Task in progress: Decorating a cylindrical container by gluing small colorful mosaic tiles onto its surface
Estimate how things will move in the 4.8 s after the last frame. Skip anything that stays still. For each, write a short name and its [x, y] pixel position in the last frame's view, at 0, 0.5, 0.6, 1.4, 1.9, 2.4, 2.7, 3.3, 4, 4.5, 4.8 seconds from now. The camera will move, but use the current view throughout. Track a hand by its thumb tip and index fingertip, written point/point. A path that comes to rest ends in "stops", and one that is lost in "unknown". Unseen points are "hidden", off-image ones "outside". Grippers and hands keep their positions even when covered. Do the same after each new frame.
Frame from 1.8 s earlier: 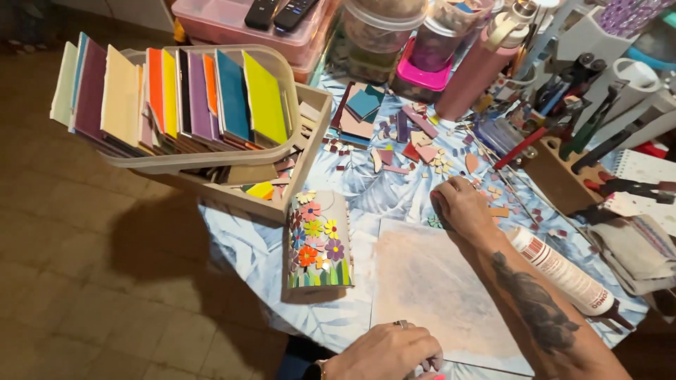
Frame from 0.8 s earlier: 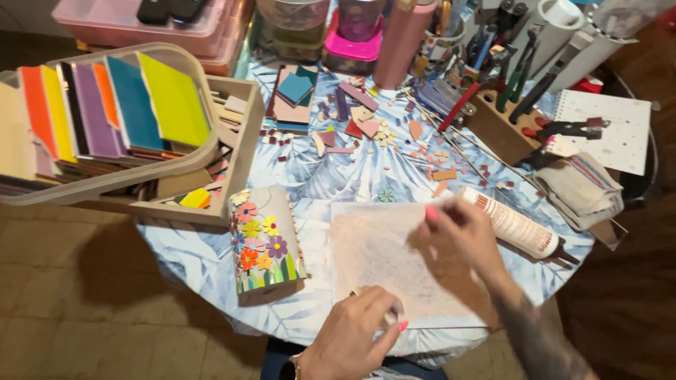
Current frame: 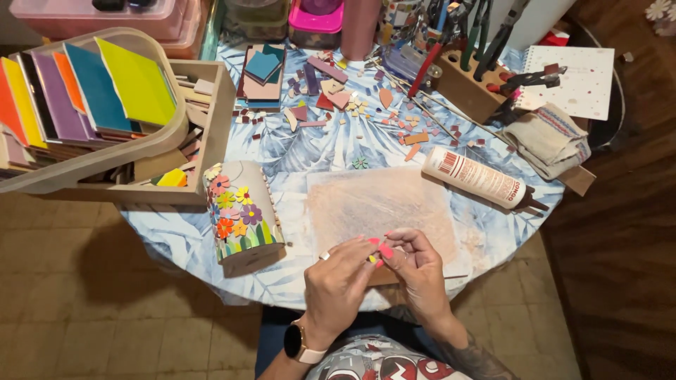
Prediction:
small yellow mosaic tile: [373, 259] [367, 272] [374, 273] [382, 277] [387, 279] [384, 279] hidden hidden [381, 278] [383, 276] [378, 270]
left hand: [374, 259]/[379, 243] [371, 276]/[373, 256] [379, 290]/[369, 255] [373, 331]/[370, 284] [374, 287]/[383, 265] [379, 284]/[379, 282] [384, 309]/[376, 272] [382, 317]/[371, 273] [376, 285]/[382, 267] [378, 287]/[382, 269] [377, 297]/[369, 266]
right hand: [385, 252]/[389, 237] [370, 271]/[363, 282] [377, 270]/[374, 278] [410, 273]/[416, 269] [394, 277]/[400, 285] [387, 270]/[398, 282] [409, 263]/[417, 264] [445, 272]/[437, 270] [387, 271]/[384, 281] [389, 276]/[387, 292] [402, 271]/[414, 273]

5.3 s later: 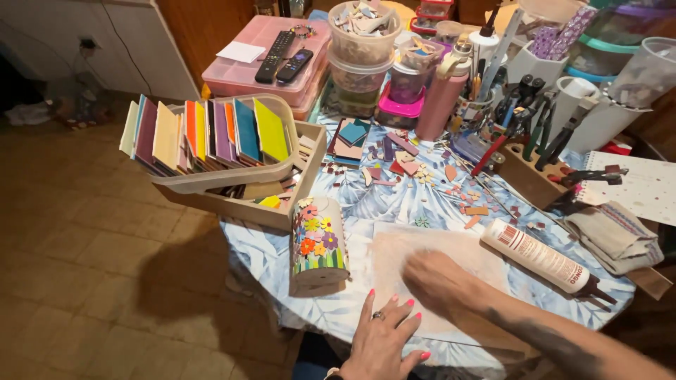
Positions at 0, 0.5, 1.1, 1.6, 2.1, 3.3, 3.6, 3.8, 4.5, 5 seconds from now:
small yellow mosaic tile: [429, 295] [423, 283] [418, 286] hidden hidden hidden hidden hidden [409, 273] [404, 270]
left hand: [424, 358]/[417, 321] [421, 301]/[423, 275] [411, 295]/[415, 282] [421, 318]/[419, 297] [419, 354]/[413, 316] [398, 338]/[411, 315] [418, 362]/[413, 316] [431, 325]/[427, 286] [409, 275]/[424, 266] [397, 273]/[414, 263]
right hand: [403, 279]/[415, 285] [429, 284]/[432, 299] [426, 284]/[421, 298] [444, 309]/[452, 310] [399, 259]/[404, 264] [382, 250]/[395, 254] [459, 310]/[470, 312] [460, 289]/[466, 296] [418, 279]/[407, 287] [415, 273]/[406, 282]

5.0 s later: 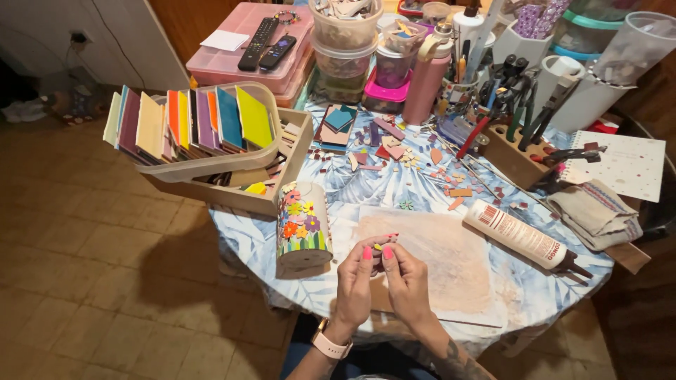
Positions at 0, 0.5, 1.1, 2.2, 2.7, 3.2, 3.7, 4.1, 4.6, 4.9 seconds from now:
small yellow mosaic tile: [378, 248] [377, 253] [385, 258] [383, 257] [385, 256] [386, 256] [387, 256] [397, 269] [411, 285] [419, 295]
left hand: [370, 250]/[388, 240] [375, 254]/[390, 239] [382, 262]/[394, 244] [382, 264]/[387, 252] [390, 297]/[388, 276] [387, 278]/[392, 250] [385, 266]/[386, 243] [395, 297]/[392, 274] [422, 302]/[422, 288] [420, 301]/[419, 303]
right hand: [390, 250]/[382, 260] [387, 251]/[380, 263] [391, 260]/[388, 277] [388, 257]/[385, 278] [389, 257]/[396, 256] [398, 263]/[401, 272] [392, 250]/[395, 265] [390, 260]/[397, 258] [428, 283]/[433, 285] [420, 309]/[422, 287]

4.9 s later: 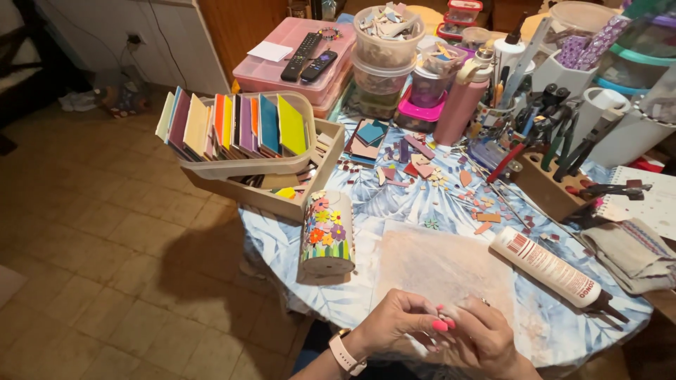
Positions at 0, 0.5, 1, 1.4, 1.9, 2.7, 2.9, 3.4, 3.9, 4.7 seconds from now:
small yellow mosaic tile: [441, 317] hidden hidden hidden [405, 271] [406, 273] [407, 274] [406, 290] [412, 280] hidden
white glue bottle with dark nozzle: [549, 268] [549, 268] [542, 264] [589, 212] [568, 235] [559, 238] [561, 238] [541, 253] [544, 271] [544, 271]
left hand: [442, 323]/[440, 326] [438, 321]/[439, 326] [428, 315]/[426, 314] [419, 292]/[413, 281] [404, 277]/[401, 270] [408, 282]/[404, 275] [408, 283]/[404, 276] [407, 296]/[403, 292] [406, 283]/[411, 281] [423, 291]/[432, 289]
right hand: [442, 332]/[445, 309] [451, 338]/[440, 309] [537, 282]/[550, 261] [568, 241]/[573, 194] [508, 274]/[517, 217] [498, 276]/[522, 224] [498, 276]/[527, 222] [538, 275]/[556, 259] [434, 308]/[438, 290] [427, 301]/[424, 289]

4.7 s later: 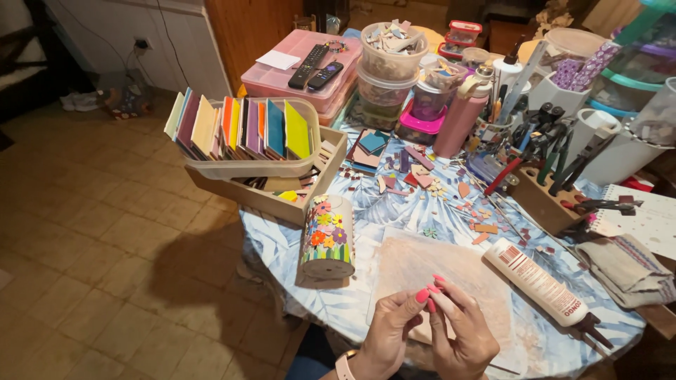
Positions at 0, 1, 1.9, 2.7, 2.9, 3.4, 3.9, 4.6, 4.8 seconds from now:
small yellow mosaic tile: hidden hidden [360, 213] [347, 222] stops
left hand: [425, 295]/[434, 293] [420, 291]/[424, 298] [368, 275]/[378, 266] [341, 224]/[341, 214] stops
right hand: [431, 303]/[429, 291] [424, 302]/[421, 291] [364, 210]/[359, 206] [356, 218]/[356, 209] stops

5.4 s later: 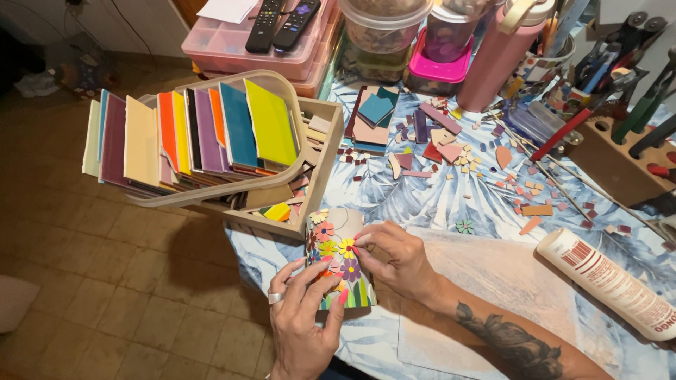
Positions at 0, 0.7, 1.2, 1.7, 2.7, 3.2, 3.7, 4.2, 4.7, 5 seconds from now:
small yellow mosaic tile: hidden hidden hidden hidden [503, 317] [508, 369] outside hidden hidden hidden
left hand: [337, 293]/[337, 277] [336, 295]/[337, 281] [333, 295]/[336, 281] [335, 303]/[331, 283] [483, 372]/[491, 346] outside/[499, 365] outside outside outside outside
right hand: [357, 253]/[357, 243] [360, 254]/[356, 240] [359, 255]/[355, 243] [482, 191]/[473, 186] [502, 323]/[520, 317] [507, 379]/[533, 361] outside/[527, 371] outside/[521, 379] outside outside

